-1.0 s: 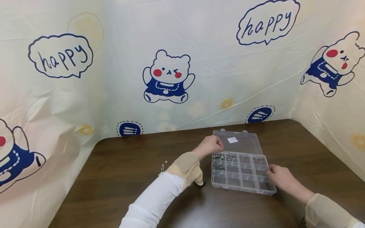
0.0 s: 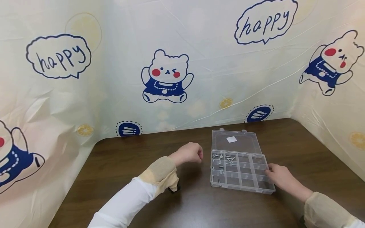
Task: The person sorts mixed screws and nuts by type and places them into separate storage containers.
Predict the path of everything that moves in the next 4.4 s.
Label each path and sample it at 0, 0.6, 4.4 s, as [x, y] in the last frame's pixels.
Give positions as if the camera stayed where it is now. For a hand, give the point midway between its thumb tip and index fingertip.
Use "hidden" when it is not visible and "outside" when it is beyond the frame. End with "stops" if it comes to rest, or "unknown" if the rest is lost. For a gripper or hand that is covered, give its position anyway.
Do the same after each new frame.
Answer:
left hand: [195, 161] [180, 168] [217, 160]

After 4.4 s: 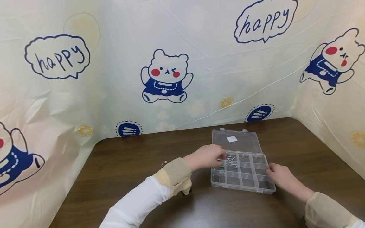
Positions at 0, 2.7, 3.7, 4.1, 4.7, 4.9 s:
small silver nut: hidden [185, 169] [214, 165] [226, 163] [230, 168] [230, 168]
left hand: [217, 160] [179, 166] [204, 161] [219, 163] [222, 158] [214, 156]

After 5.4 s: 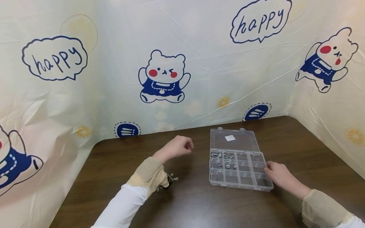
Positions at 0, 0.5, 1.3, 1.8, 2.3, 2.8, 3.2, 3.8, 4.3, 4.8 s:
small silver nut: [164, 162] [164, 162] [165, 162] [165, 163] [171, 157] [185, 156] [204, 158] [223, 160] hidden hidden
left hand: [186, 150] [171, 152] [158, 160] [159, 162] [165, 156] [179, 154] [197, 156] [216, 161] [222, 161] [212, 166]

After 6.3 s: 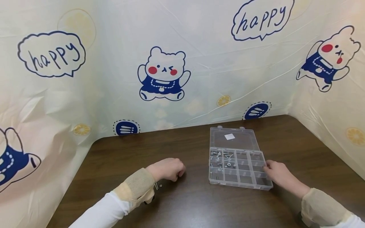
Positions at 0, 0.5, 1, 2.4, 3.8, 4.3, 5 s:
left hand: [170, 177] [173, 177] [186, 172] [221, 158] [172, 165] [165, 168] [168, 172]

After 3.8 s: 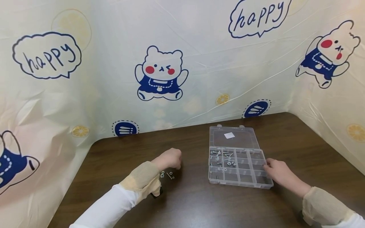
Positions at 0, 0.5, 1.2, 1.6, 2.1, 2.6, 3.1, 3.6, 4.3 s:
small silver nut: [171, 173] [171, 173] [173, 175] [183, 168] [200, 159] [218, 157] [228, 160] hidden hidden
left hand: [171, 165] [164, 168] [167, 172] [177, 166] [193, 156] [211, 155] [222, 159] [215, 162] [189, 166]

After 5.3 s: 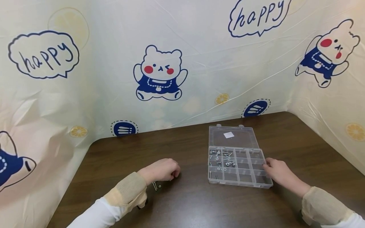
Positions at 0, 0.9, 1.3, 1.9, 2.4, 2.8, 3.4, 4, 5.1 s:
small silver nut: [173, 177] [176, 179] [185, 175] [201, 169] [215, 165] [226, 161] hidden hidden hidden
left hand: [168, 177] [168, 178] [177, 173] [197, 165] [209, 160] [219, 161] [215, 162] [188, 167] [155, 184]

